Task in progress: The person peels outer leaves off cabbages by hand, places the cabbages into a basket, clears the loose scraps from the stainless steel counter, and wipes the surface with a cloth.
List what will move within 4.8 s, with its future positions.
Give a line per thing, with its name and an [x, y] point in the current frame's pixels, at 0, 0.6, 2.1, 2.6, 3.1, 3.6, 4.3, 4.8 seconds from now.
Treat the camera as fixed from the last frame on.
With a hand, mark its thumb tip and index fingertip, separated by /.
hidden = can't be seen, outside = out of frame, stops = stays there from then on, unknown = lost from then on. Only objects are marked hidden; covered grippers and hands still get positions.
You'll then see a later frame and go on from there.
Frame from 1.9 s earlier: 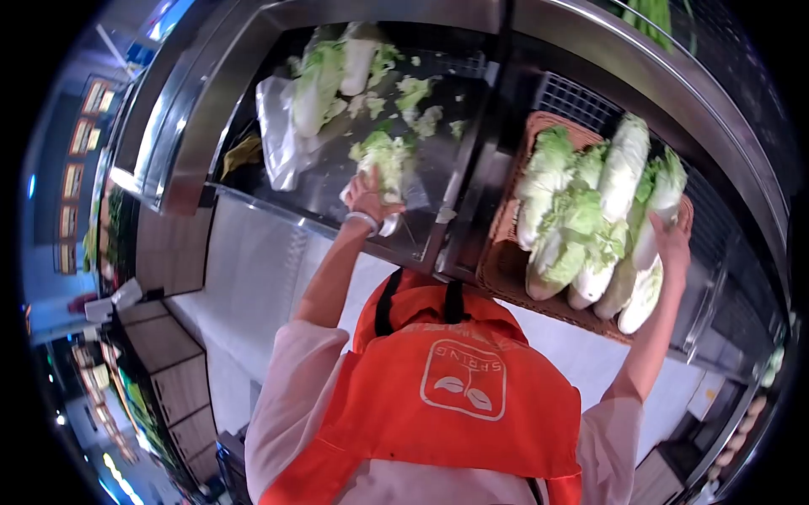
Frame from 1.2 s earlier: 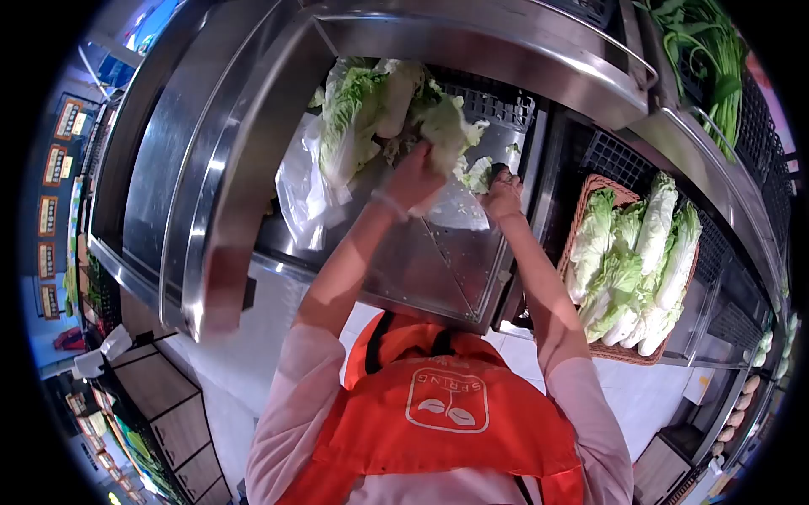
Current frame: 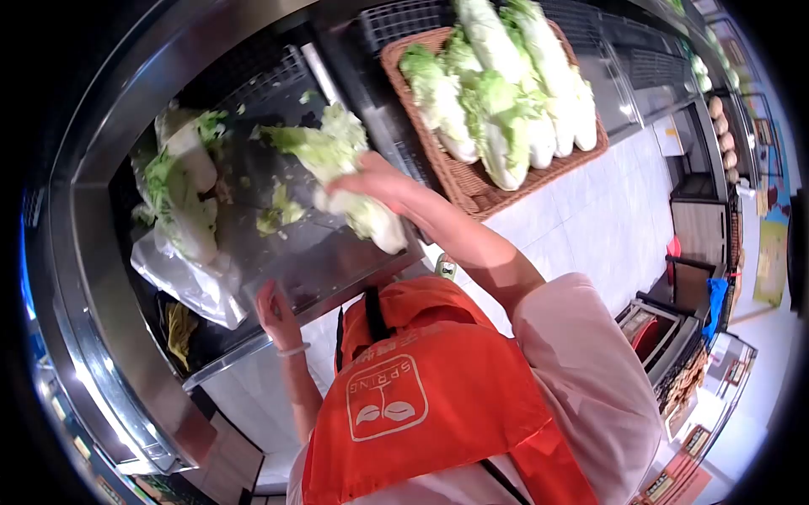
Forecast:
leafy green napa cabbage: [180, 208] [180, 208] [169, 198] [196, 225] [413, 158] [625, 58] [602, 51] [471, 49]
bunch of loose cabbage leaves: [341, 170] [600, 256] hidden hidden hidden hidden hidden hidden
left hand: [280, 292]/[271, 281] [357, 263]/[325, 259] [200, 219]/[157, 232] [204, 272]/[192, 243] [443, 222]/[404, 170] [409, 230]/[385, 205] [394, 267]/[374, 255] [437, 184]/[415, 161]
right hand: [335, 188]/[337, 170] [594, 253]/[591, 251] [500, 256]/[497, 256] [362, 263]/[350, 243] [436, 207]/[417, 168] [628, 77]/[617, 64] [602, 58]/[598, 54] [479, 53]/[472, 37]

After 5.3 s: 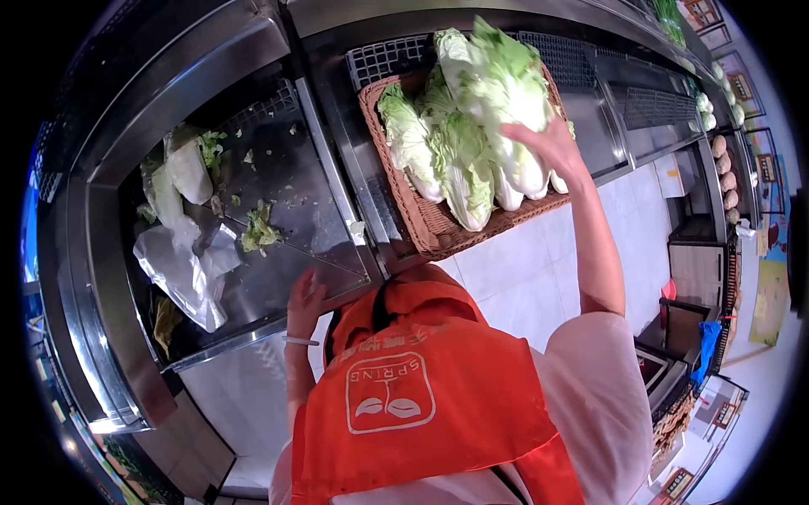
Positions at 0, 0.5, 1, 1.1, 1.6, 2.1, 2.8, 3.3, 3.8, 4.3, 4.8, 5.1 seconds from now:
leafy green napa cabbage: [509, 111] [529, 164] [534, 148] [541, 150] [539, 159] stops
pale napa cabbage: [188, 167] [188, 167] [188, 167] [188, 167] [181, 164] [210, 191] [271, 212] [278, 236] [280, 247] [247, 269] [249, 245] [248, 245]
left hand: [323, 288]/[310, 271] [364, 272]/[352, 249] [382, 268]/[368, 249] [377, 266]/[362, 247] [201, 173]/[171, 190] [207, 209]/[222, 202] [299, 267]/[272, 234] [283, 281]/[272, 244] [275, 287]/[273, 248] [222, 297]/[250, 253] [253, 279]/[249, 254] [256, 267]/[247, 252]
right hand: [500, 133]/[529, 104] [519, 186]/[557, 162] [522, 177]/[554, 156] [524, 176]/[558, 153] [540, 172]/[557, 145] [362, 206]/[358, 184] [283, 249]/[299, 187] [295, 251]/[296, 226] [233, 200]/[240, 200] [211, 179]/[217, 179] [248, 225]/[251, 220] [278, 201]/[279, 201]

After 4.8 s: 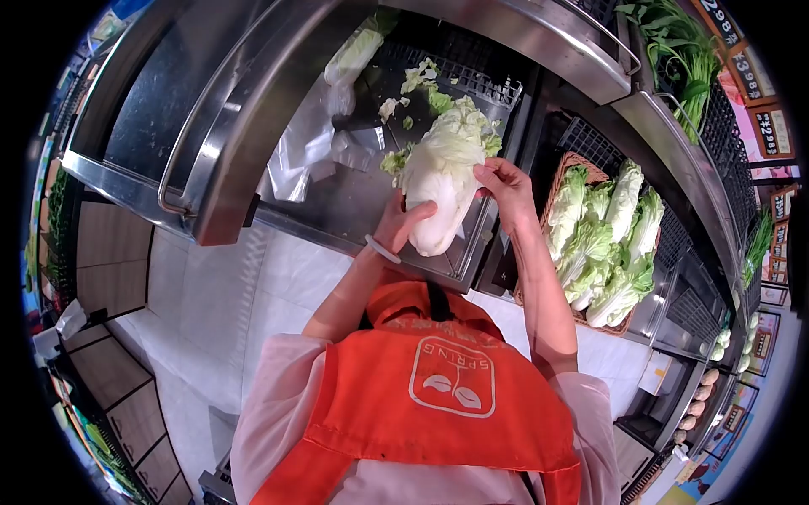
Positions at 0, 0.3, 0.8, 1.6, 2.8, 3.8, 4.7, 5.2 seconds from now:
pale napa cabbage: [446, 177] [433, 173] [351, 145] [602, 257] [641, 299] stops
smooth light green napa cabbage: [356, 52] [356, 52] [356, 52] [356, 52] [356, 52] [417, 92] [413, 123] [598, 188]
pale white cabbage leaf: hidden [486, 163] [505, 198] [450, 152] stops
green-tipped cabbage leaf: hidden hidden hidden hidden hidden [492, 135] [484, 248] [467, 211]
left hand: [434, 205]/[433, 181] [433, 197]/[422, 176] [325, 157]/[360, 140] [583, 283]/[586, 227] [480, 162]/[474, 152] [384, 89]/[427, 85] [391, 125]/[418, 112] [600, 203]/[589, 192]
right hand: [477, 167]/[475, 165] [505, 175]/[501, 174] [541, 187]/[528, 175] [607, 285]/[601, 252] [642, 313]/[653, 309] [545, 235]/[543, 222] [495, 240]/[505, 215] [533, 311]/[536, 295]

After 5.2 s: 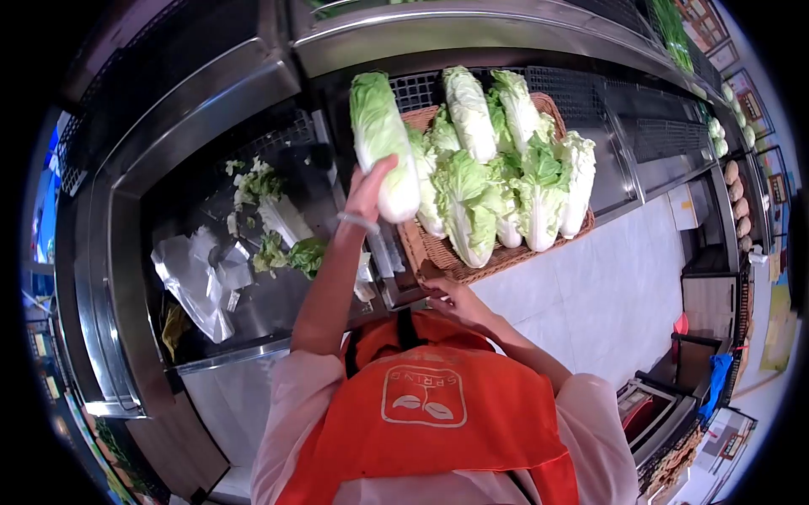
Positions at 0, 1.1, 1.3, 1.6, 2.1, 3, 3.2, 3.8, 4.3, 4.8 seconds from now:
smooth light green napa cabbage: [384, 148] [431, 136] stops
pale white cabbage leaf: [283, 215] [283, 215] [283, 215] [283, 215] [285, 245] [281, 255] [286, 251] [461, 386] [492, 325] hidden
green-tipped cabbage leaf: [316, 258] [316, 258] [313, 266] [277, 211] [262, 236] [251, 248] [261, 228] [452, 347] [498, 307] hidden
clear plastic bag: [200, 278] [200, 278] [192, 270] [213, 275] [214, 287] [228, 321] [223, 314] [226, 300] stops
left hand: [392, 161]/[391, 154] [239, 267]/[212, 267] [211, 289]/[177, 302] [207, 289]/[186, 296] [207, 366]/[212, 357] [212, 367]/[211, 359] [212, 342]/[196, 342] [233, 323]/[211, 326] stops
right hand: [431, 302]/[428, 283] [348, 286]/[340, 241] [326, 269]/[312, 236] [276, 202]/[276, 180] [264, 232]/[246, 221] [261, 255]/[244, 241] [258, 232]/[253, 213] [450, 359]/[448, 330] [499, 303]/[495, 301] [437, 330]/[437, 332]

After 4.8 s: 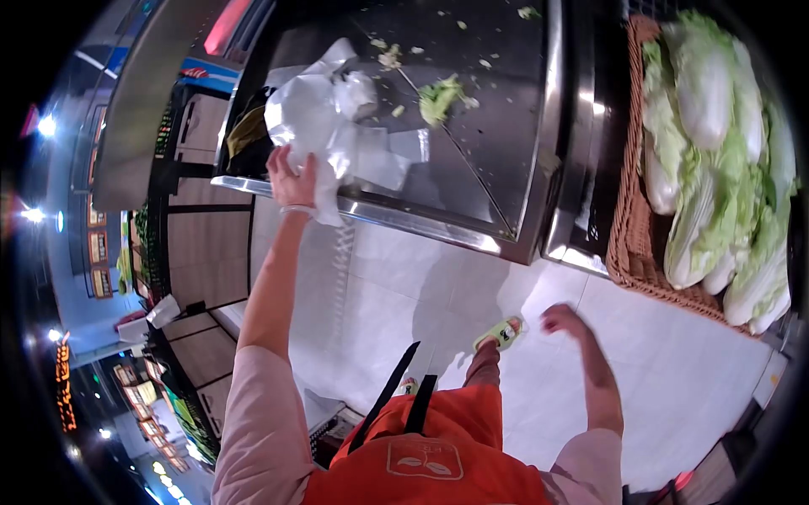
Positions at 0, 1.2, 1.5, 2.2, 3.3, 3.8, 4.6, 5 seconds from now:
clear plastic bag: [329, 124] [321, 117] [329, 129] [226, 334] [270, 271] [272, 251] [290, 192] [289, 122]
yellow and black cloth: [249, 131] hidden hidden hidden outside outside [460, 51] [465, 0]
left hand: [310, 156]/[288, 146] [310, 164]/[275, 141] [299, 155]/[289, 145] [216, 358]/[230, 348] [223, 265]/[229, 259] [221, 248]/[228, 244] [219, 206]/[225, 204] [266, 157]/[256, 144]
right hand: [550, 316]/[546, 318] [436, 63]/[439, 48] [424, 107]/[422, 75] [258, 149]/[253, 128] outside outside [465, 64]/[471, 52] outside

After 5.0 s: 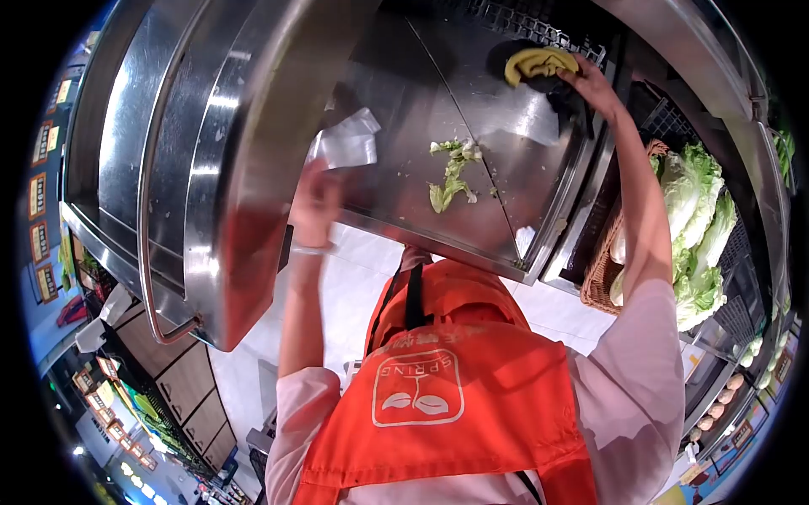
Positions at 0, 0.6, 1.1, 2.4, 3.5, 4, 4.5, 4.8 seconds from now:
clear plastic bag: [344, 139] [311, 140] stops
yellow and black cloth: [541, 69] [442, 181] [545, 204] [519, 322] [556, 406] [542, 409] [566, 409] [584, 372]
clump of small cabbage scraps: [453, 174] [452, 213] [479, 222] [487, 207] [520, 326] hidden hidden hidden
left hand: [331, 185]/[313, 165] [457, 228]/[420, 176] [474, 235]/[477, 199] [484, 221]/[487, 216] [516, 308]/[515, 311] [562, 263]/[565, 260] [576, 354]/[570, 358] [546, 339]/[549, 327]
right hand: [554, 76]/[557, 62] [469, 184]/[458, 159] [552, 216]/[562, 200] [527, 336]/[535, 320] [556, 414]/[560, 406] [543, 419]/[544, 410] [567, 418]/[570, 409] [590, 386]/[594, 366]

